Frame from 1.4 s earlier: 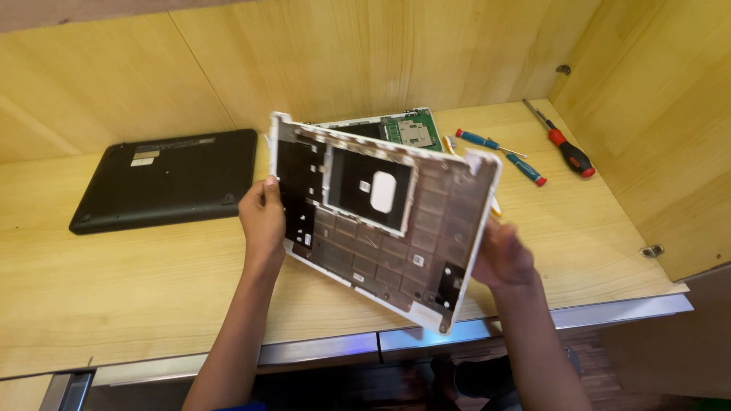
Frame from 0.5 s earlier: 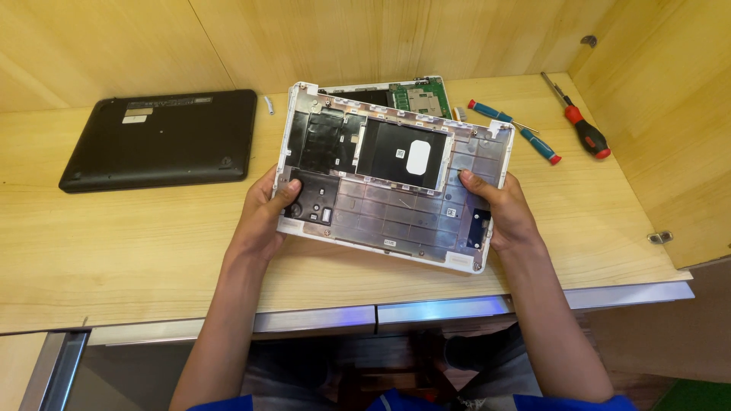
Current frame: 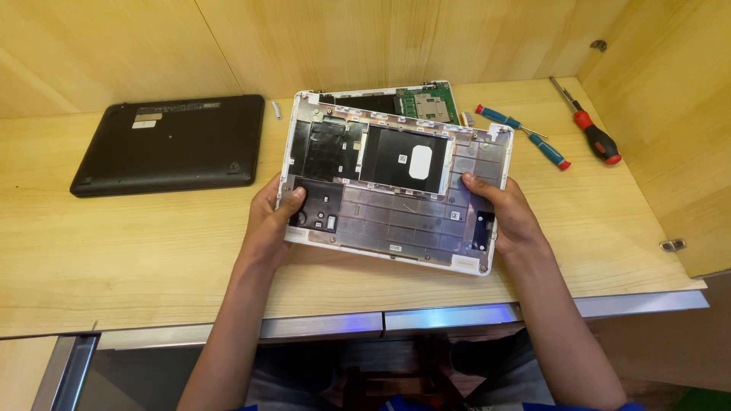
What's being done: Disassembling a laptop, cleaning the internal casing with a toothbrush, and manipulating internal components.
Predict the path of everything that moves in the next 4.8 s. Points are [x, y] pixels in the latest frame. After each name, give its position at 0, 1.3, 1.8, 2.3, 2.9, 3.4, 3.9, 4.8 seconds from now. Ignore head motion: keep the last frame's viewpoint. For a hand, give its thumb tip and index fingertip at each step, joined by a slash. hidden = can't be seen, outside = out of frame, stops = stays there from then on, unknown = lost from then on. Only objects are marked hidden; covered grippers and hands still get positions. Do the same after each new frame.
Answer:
white laptop bottom cover: [395, 185] [391, 186] [380, 187] [378, 194] [383, 192] [386, 194] [391, 195] [393, 189]
left hand: [306, 186]/[308, 174] [296, 187]/[299, 171] [259, 183]/[274, 185] [262, 183]/[273, 190] [261, 219]/[265, 229] [263, 191]/[263, 208] [253, 211]/[245, 234] [273, 342]/[276, 365]
right hand: [458, 171]/[460, 171] [459, 187]/[459, 182] [467, 193]/[467, 179] [464, 200]/[463, 183] [466, 198]/[466, 184] [469, 199]/[469, 183] [476, 197]/[473, 177] [479, 197]/[475, 175]

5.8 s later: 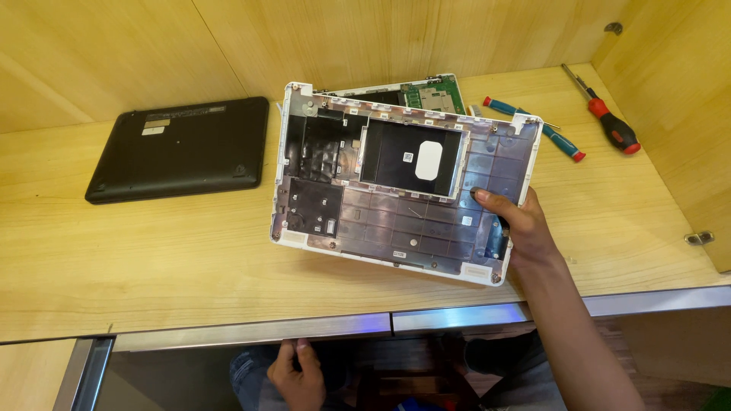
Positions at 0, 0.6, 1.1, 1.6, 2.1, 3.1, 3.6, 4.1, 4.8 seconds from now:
white laptop bottom cover: [402, 185] [409, 171] [404, 192] [409, 201] [393, 198] [378, 150] [338, 101] [331, 105] [337, 103]
orange and white toothbrush: [474, 111] [474, 111] [474, 111] [474, 111] [474, 111] [492, 142] [500, 155] [485, 137] [450, 142]
left hand: [300, 343]/[308, 363] [281, 327]/[301, 327] [301, 245]/[297, 226] [310, 259]/[304, 245] [298, 255]/[292, 246] [260, 159]/[285, 147] [247, 151]/[265, 140] [249, 159]/[264, 148] [254, 172]/[271, 166]
right hand: [480, 195]/[479, 173] [487, 191]/[491, 167] [489, 198]/[499, 169] [498, 183]/[500, 187] [500, 182]/[501, 184] [487, 129]/[496, 94] [506, 177]/[513, 163] [491, 157]/[500, 142] [473, 168]/[464, 148]

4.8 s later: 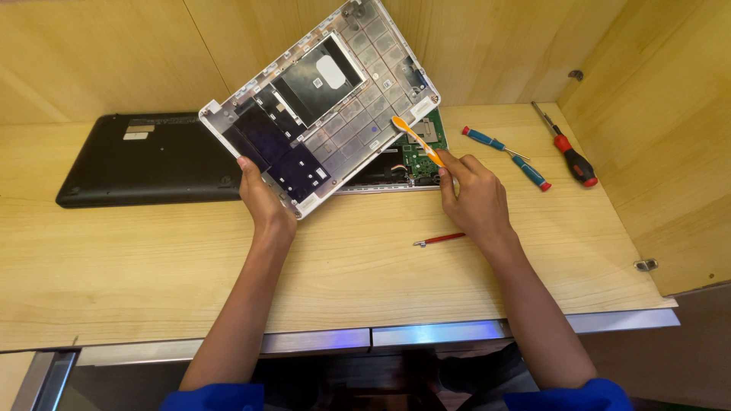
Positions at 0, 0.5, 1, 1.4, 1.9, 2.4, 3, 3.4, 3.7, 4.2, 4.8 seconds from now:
white laptop bottom cover: [323, 108] [321, 125] [315, 132] [325, 121] [326, 116] [333, 115] [332, 118] [337, 124] [340, 135] [351, 138] [342, 140]
orange and white toothbrush: [426, 148] [373, 190] [346, 209] [436, 134] [367, 191] [394, 164] [355, 195] [335, 215] [369, 185] [354, 179] [347, 180]
left hand: [239, 167]/[255, 163] [238, 162]/[255, 154] [240, 180]/[253, 172] [242, 181]/[253, 173] [247, 181]/[261, 172] [251, 175]/[268, 170] [249, 174]/[268, 163] [250, 168]/[270, 158] [248, 161]/[273, 156] [259, 164]/[281, 158] [252, 163]/[275, 160]
right hand: [445, 171]/[438, 152] [401, 206]/[390, 193] [379, 225]/[366, 212] [450, 163]/[446, 142] [392, 203]/[385, 191] [412, 183]/[408, 174] [378, 208]/[380, 199] [357, 225]/[352, 212] [383, 203]/[387, 198] [375, 192]/[378, 185] [369, 195]/[370, 186]

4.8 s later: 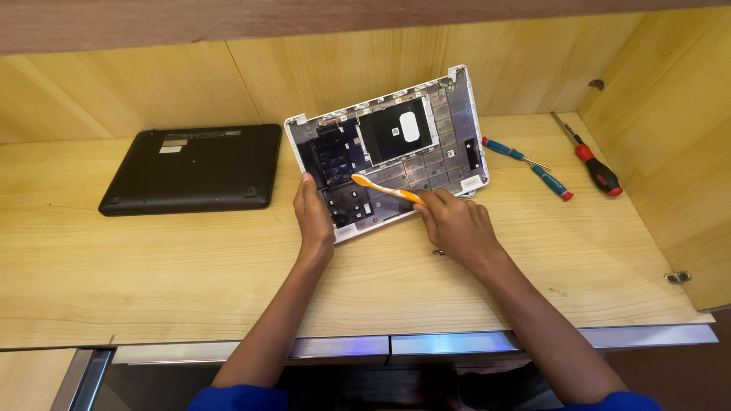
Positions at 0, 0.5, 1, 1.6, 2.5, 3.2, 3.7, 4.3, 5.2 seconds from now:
white laptop bottom cover: [388, 153] [394, 157] [380, 169] [376, 172] [375, 183] [377, 182] [386, 187] [382, 189] [377, 190]
orange and white toothbrush: [395, 192] [408, 171] [431, 152] [446, 139] [468, 135] [468, 133] [477, 105] [487, 112] [458, 254]
red pen-like pry tool: [440, 252] [440, 252] [440, 252] [440, 252] [440, 252] [440, 252] [480, 231] [506, 263] [511, 247]
left hand: [304, 178]/[323, 174] [306, 184]/[324, 178] [294, 196]/[313, 192] [291, 202]/[308, 198] [293, 218]/[310, 211] [295, 219]/[313, 213] [300, 227]/[323, 222] [294, 228]/[311, 219] [294, 223]/[291, 223]
right hand: [420, 207]/[419, 198] [429, 191]/[429, 183] [446, 173]/[445, 173] [459, 163]/[457, 165] [478, 157]/[481, 157] [480, 156]/[482, 154] [483, 130]/[483, 131] [494, 138]/[492, 137] [481, 265]/[476, 257]

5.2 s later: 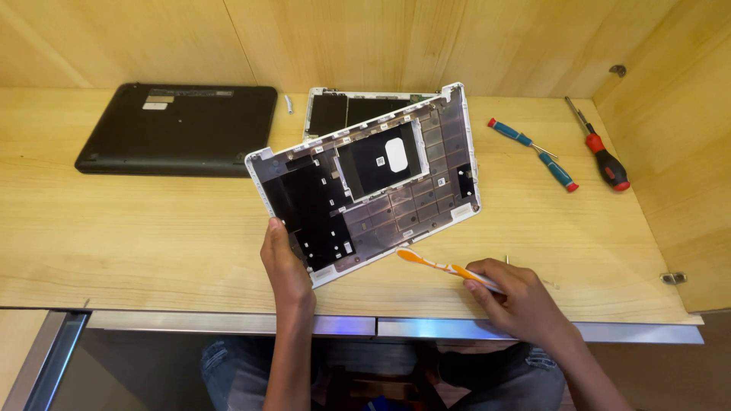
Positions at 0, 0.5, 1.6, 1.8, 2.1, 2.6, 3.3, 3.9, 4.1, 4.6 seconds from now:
white laptop bottom cover: [368, 186] [371, 187] [376, 189] [377, 189] [379, 188] [376, 190] [370, 160] [375, 163] [373, 159] [384, 161]
orange and white toothbrush: [448, 268] [481, 185] [413, 163] [387, 186] [392, 184] [397, 196] [397, 175] [420, 168] [398, 190] [419, 186]
red pen-like pry tool: [506, 261] hidden [533, 229] stops
left hand: [272, 224]/[273, 215] [271, 238]/[292, 224] [274, 231]/[295, 218] [276, 230]/[297, 217] [277, 228]/[299, 215] [278, 224]/[299, 215] [275, 172]/[296, 170] [269, 171]/[295, 176] [271, 168]/[298, 177] [276, 166]/[299, 182]
right hand: [470, 285]/[467, 273] [501, 196]/[510, 189] [431, 187]/[434, 182] [412, 208]/[414, 201] [413, 201]/[417, 194] [418, 214]/[427, 218] [418, 196]/[428, 199] [434, 195]/[441, 197] [415, 213]/[420, 214] [434, 207]/[443, 209]

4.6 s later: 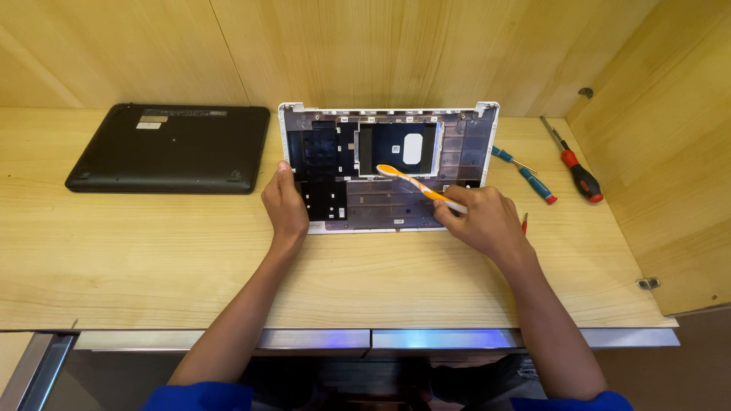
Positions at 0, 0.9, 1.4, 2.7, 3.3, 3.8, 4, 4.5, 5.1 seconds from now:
white laptop bottom cover: [386, 169] [385, 168] [385, 166] [379, 162] [378, 159] stops
orange and white toothbrush: [423, 188] [409, 209] [408, 218] [423, 209] [429, 207] [409, 218] [410, 215] [455, 200] [485, 187]
left hand: [281, 169]/[302, 188] [281, 168]/[301, 187] [280, 168]/[299, 182] [276, 171]/[297, 172] [275, 172]/[299, 178] [273, 173]/[296, 176] [274, 173]/[297, 178] [267, 167]/[289, 183] [268, 158]/[273, 191]
right hand: [438, 207]/[445, 210] [430, 224]/[431, 225] [427, 228]/[433, 226] [442, 222]/[446, 221] [449, 224]/[451, 228] [428, 236]/[432, 244] [429, 232]/[435, 239] [473, 217]/[474, 221] [499, 200]/[498, 206]

